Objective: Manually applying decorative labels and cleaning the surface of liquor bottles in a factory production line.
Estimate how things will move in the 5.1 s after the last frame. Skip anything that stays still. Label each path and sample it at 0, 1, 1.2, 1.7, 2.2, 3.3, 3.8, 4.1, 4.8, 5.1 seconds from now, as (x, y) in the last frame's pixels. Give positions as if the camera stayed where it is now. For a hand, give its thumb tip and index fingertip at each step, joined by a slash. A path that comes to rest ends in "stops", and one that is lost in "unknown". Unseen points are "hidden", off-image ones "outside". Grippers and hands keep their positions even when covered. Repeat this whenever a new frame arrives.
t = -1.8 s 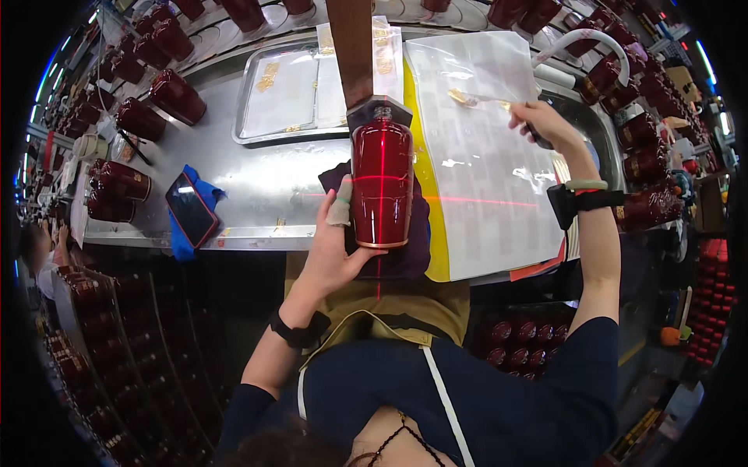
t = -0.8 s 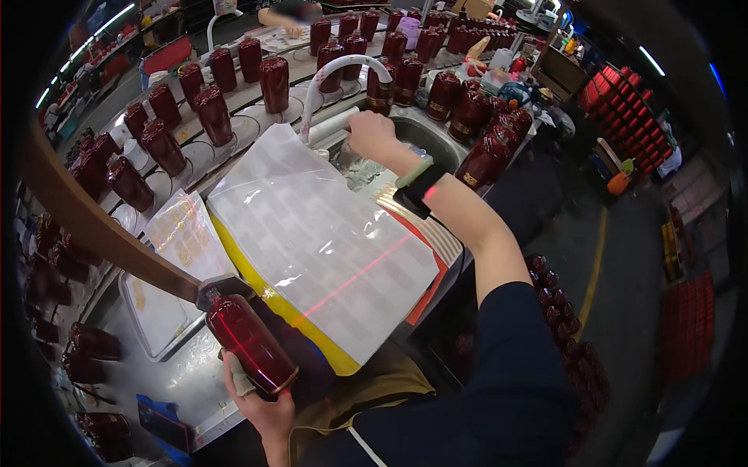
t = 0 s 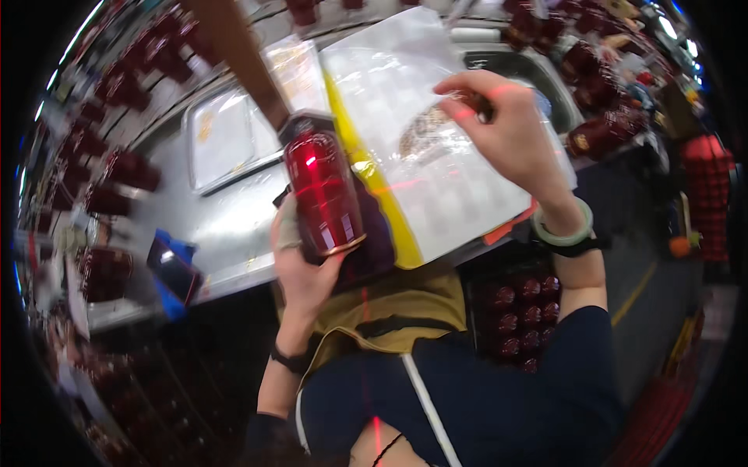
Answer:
gold decorative label strip with green emblem: (425, 131) (323, 215) (336, 225) (332, 210) stops
dark green scraper card: (479, 107) (399, 167) (411, 191) (412, 190) (402, 201) (393, 205) (393, 205) (395, 201) (398, 193) (375, 205)
left hand: (345, 243)/(293, 194) (285, 230)/(295, 200) (294, 247)/(292, 215) (276, 222)/(270, 197) (288, 214)/(288, 197) (304, 223)/(294, 201) stops
right hand: (449, 104)/(444, 93) (354, 184)/(344, 166) (377, 205)/(370, 185) (377, 196)/(376, 191) (370, 202)/(371, 203) (362, 202)/(363, 206) (362, 202)/(364, 207) unknown

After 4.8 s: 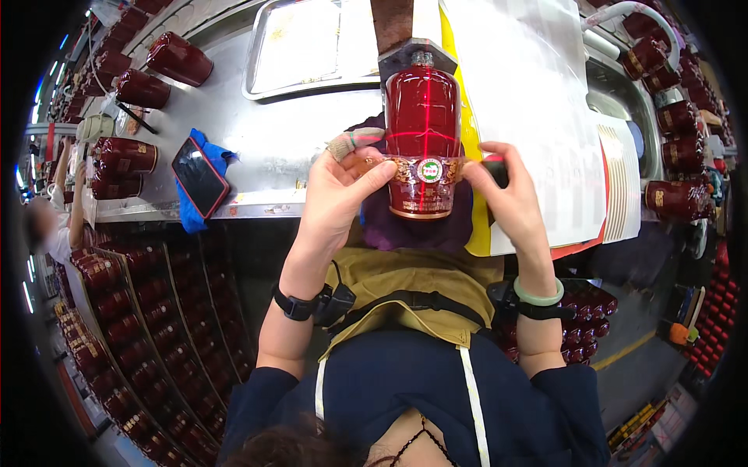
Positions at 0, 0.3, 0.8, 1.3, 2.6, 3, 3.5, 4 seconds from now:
dark green scraper card: (494, 172) (475, 178) (495, 163) (459, 177) (492, 206) (459, 224) (453, 228) (434, 229)
left hand: (392, 167)/(380, 134) (391, 167)/(379, 134) (368, 157)/(354, 132) (411, 167)/(386, 118) (423, 232)/(390, 156) (435, 249)/(411, 173) (433, 245)/(409, 173) (417, 251)/(393, 184)
right hand: (471, 163)/(483, 150) (484, 162)/(480, 140) (500, 148)/(491, 131) (468, 204)/(459, 194) (487, 202)/(491, 187) (465, 241)/(460, 237) (465, 242)/(458, 238) (459, 244)/(448, 226)

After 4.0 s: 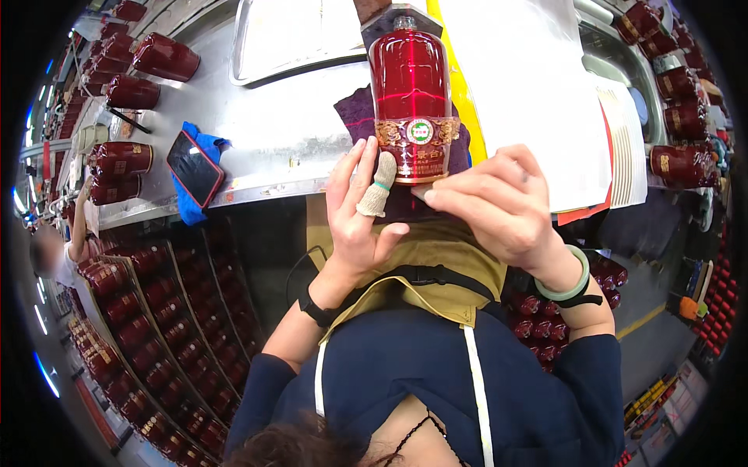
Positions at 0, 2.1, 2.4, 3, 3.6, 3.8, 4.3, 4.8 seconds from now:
gold decorative label strip with green emblem: (420, 131) (423, 143) (419, 142) (439, 138) (403, 131) (419, 135) (412, 140) (411, 144)
dark green scraper card: (430, 194) (486, 131) (485, 132) (482, 149) (464, 164) (487, 156) (477, 142) (473, 141)
left hand: (415, 220)/(386, 153) (387, 132)/(384, 105) (402, 170)/(371, 106) (428, 186)/(422, 134) (402, 178)/(374, 123) (408, 174)/(375, 115) (407, 176)/(382, 126) (405, 175)/(383, 126)
right hand: (458, 209)/(444, 190) (437, 129)/(456, 104) (436, 129)/(455, 103) (438, 204)/(455, 102) (423, 191)/(447, 95) (422, 176)/(454, 87) (433, 133)/(448, 99) (430, 136)/(449, 98)

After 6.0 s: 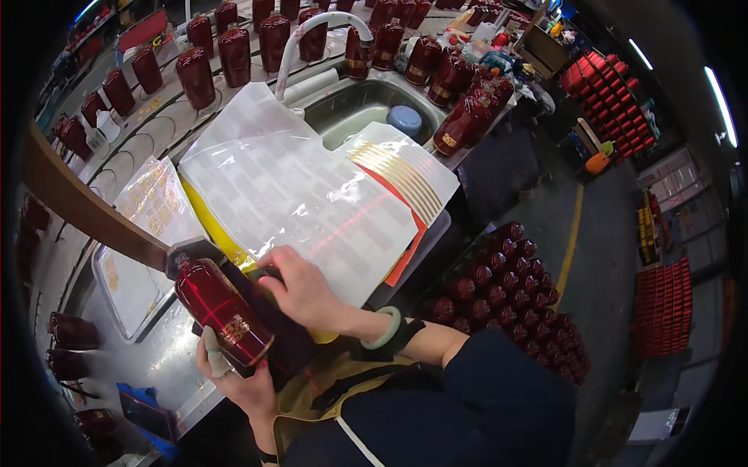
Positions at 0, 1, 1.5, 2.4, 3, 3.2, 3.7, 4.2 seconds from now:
gold decorative label strip with green emblem: (234, 329) (233, 333) (240, 328) (244, 326) (249, 325) (248, 325) (245, 326) (242, 327)
dark green scraper card: (264, 281) (256, 305) (283, 280) (256, 307) (217, 303) (229, 334) (228, 332) (223, 308)
left hand: (259, 349)/(205, 331) (258, 351)/(195, 330) (270, 342)/(193, 319) (274, 349)/(215, 322) (269, 340)/(197, 326) (274, 340)/(193, 334) (270, 344)/(194, 334) (266, 345)/(205, 327)
right hand: (260, 283)/(259, 268) (251, 295)/(253, 284) (277, 270)/(272, 259) (273, 302)/(256, 303) (248, 317)/(224, 317) (241, 325)/(226, 323) (256, 335)/(240, 339) (232, 303)/(220, 297)

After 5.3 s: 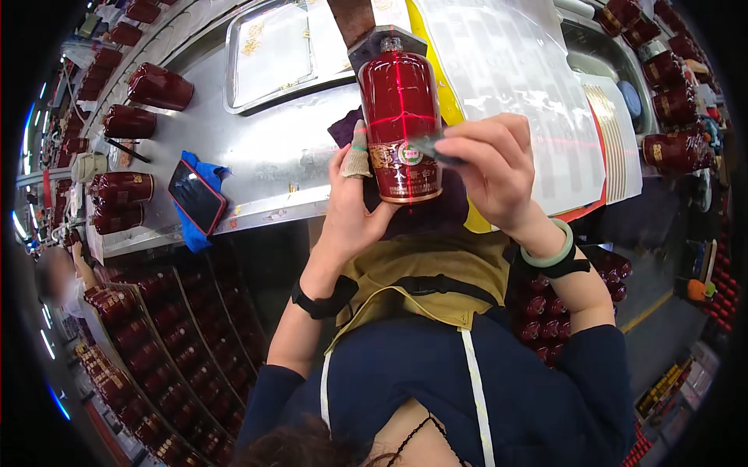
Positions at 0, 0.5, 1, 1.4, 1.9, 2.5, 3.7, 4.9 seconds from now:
dark green scraper card: (434, 148) (482, 152) (472, 177) (480, 173) (478, 149) (438, 158) hidden (395, 238)
left hand: (396, 196)/(360, 129) (417, 202)/(411, 172) (407, 206)/(378, 167) (437, 210)/(386, 145) (419, 197)/(401, 147) (409, 190)/(372, 130) (405, 192)/(365, 128) (410, 192)/(376, 135)
right hand: (447, 165)/(440, 155) (487, 142)/(501, 117) (476, 163)/(478, 154) (491, 159)/(489, 147) (486, 144)/(489, 117) (449, 196)/(428, 182) (426, 187)/(411, 182) (432, 238)/(412, 232)

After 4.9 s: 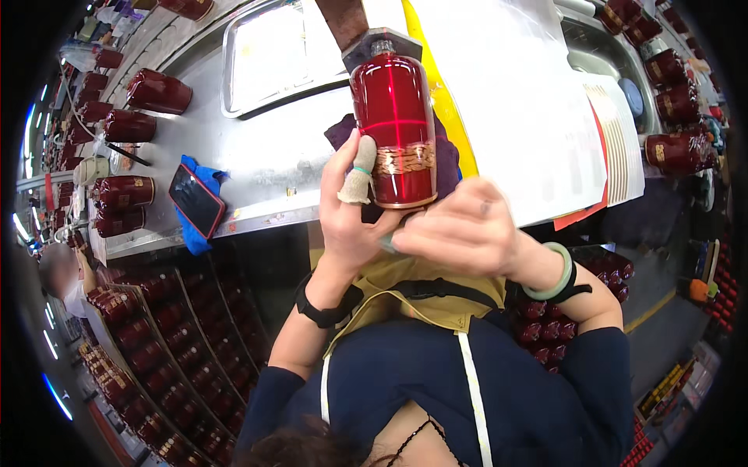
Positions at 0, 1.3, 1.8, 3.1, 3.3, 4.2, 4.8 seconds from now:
gold decorative label strip with green emblem: (404, 158) (409, 156) (399, 160) (394, 163) (385, 163) (405, 153) (409, 153)
dark green scraper card: (390, 243) (452, 149) (460, 146) (465, 132) (427, 160) (418, 159) (429, 129)
left hand: (407, 195)/(370, 139) (401, 196)/(382, 145) (398, 195)/(372, 144) (415, 194)/(419, 149) (402, 190)/(362, 137) (408, 190)/(354, 132) (405, 198)/(366, 140)
right hand: (427, 243)/(407, 237) (456, 135)/(458, 122) (413, 147)/(436, 138) (472, 119)/(469, 102) (440, 138)/(446, 118) (428, 199)/(409, 190) (444, 134)/(438, 122)

